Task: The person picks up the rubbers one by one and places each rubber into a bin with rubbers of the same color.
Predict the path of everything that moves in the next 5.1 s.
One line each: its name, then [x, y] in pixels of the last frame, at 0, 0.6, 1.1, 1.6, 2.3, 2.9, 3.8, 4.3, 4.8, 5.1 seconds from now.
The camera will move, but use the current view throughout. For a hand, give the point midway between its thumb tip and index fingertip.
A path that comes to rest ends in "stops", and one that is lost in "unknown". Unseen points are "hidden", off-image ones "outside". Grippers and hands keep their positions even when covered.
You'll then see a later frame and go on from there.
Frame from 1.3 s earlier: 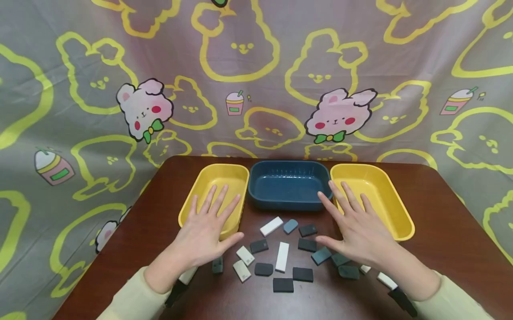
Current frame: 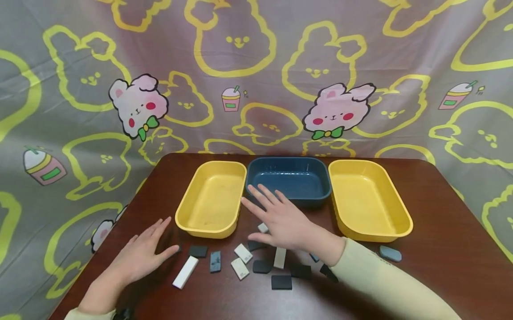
black rubber: [171, 250] [172, 249] [173, 249] [169, 245] [183, 189] [207, 173] [215, 181] [214, 184] stops
left hand: [173, 233] [174, 252] [173, 253] [169, 248] [183, 191] [209, 174] [214, 184] [215, 185] [205, 173] [186, 189]
right hand: [244, 219] [224, 235] stops

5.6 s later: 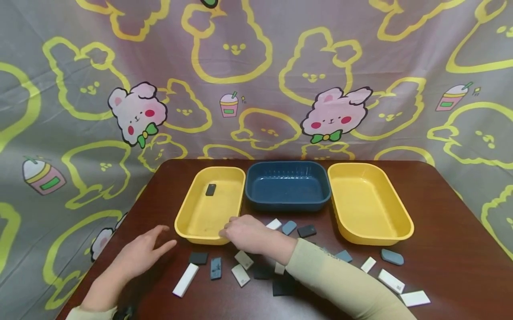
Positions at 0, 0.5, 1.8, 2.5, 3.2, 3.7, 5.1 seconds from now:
long white rubber: [186, 280] [187, 279] [173, 270] [172, 236] [238, 183] [263, 184] [265, 200]
left hand: [171, 238] [187, 282] [171, 278] [172, 243] [233, 188] [260, 185] [263, 198]
right hand: [227, 237] [227, 238] [225, 238] [256, 218] [314, 202] [318, 205] [318, 206]

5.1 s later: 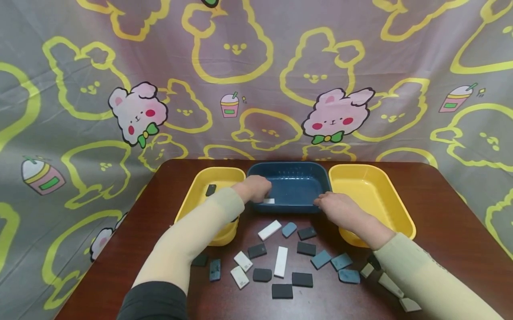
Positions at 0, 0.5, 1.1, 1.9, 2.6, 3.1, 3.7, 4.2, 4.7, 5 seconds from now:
black rubber: [200, 260] [200, 260] [200, 260] [200, 260] [198, 259] [198, 261] [195, 263] [163, 251] [182, 196] [207, 177]
left hand: [264, 199] [265, 194] [213, 194] [184, 258] [193, 264] [195, 266] [195, 267] [164, 254] [181, 201] [204, 182]
right hand: [319, 208] [318, 208] [318, 207] [318, 207] [318, 207] [317, 208] [317, 208] [297, 205] [248, 224] [232, 233]

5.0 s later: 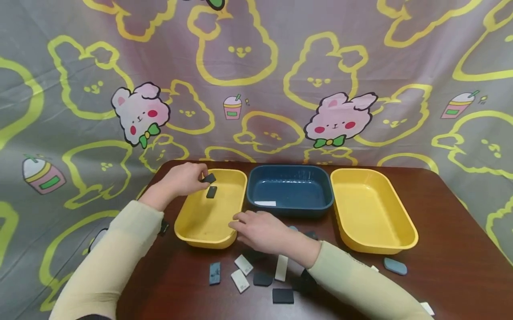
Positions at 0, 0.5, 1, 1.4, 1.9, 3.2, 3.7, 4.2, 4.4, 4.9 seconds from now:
black rubber: [208, 179] [224, 183] [225, 188] stops
left hand: [205, 183] [221, 186] [225, 189] [224, 194] [224, 194] [212, 185] [195, 211] [215, 273] [218, 282] [217, 278]
right hand: [233, 235] [232, 242] [230, 239] [230, 240] [229, 241] [239, 234] [279, 227] [295, 233] [301, 234] [322, 233]

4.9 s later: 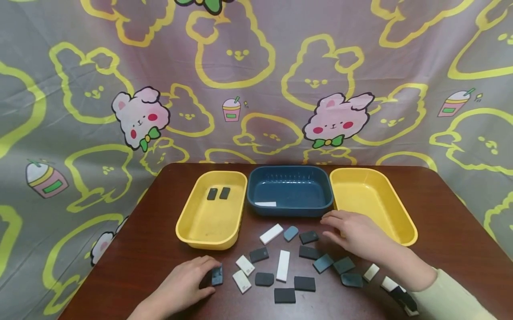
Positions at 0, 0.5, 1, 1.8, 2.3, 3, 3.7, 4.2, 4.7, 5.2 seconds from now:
blue-grey rubber: [217, 276] [217, 274] [225, 265] [287, 212] [309, 189] [344, 185] hidden hidden hidden hidden
left hand: [218, 279] [216, 278] [224, 273] [287, 218] [307, 195] [345, 189] [346, 198] [351, 192] [348, 197] [348, 197]
right hand: [321, 232] [342, 225] [361, 213] [399, 207] [406, 218] stops

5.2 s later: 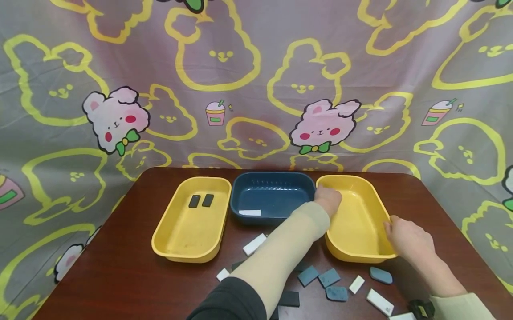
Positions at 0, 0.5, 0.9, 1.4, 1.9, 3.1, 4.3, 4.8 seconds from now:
long white rubber: [255, 244] [255, 244] [255, 244] [255, 244] [255, 244] [258, 241] [257, 195] [256, 194]
left hand: [334, 204] [340, 199] [335, 194] [284, 200] [259, 241] [254, 243] [254, 198] [254, 194]
right hand: [391, 230] [391, 228] [391, 228] [392, 227] [391, 227] [391, 224] [308, 227] [308, 228]

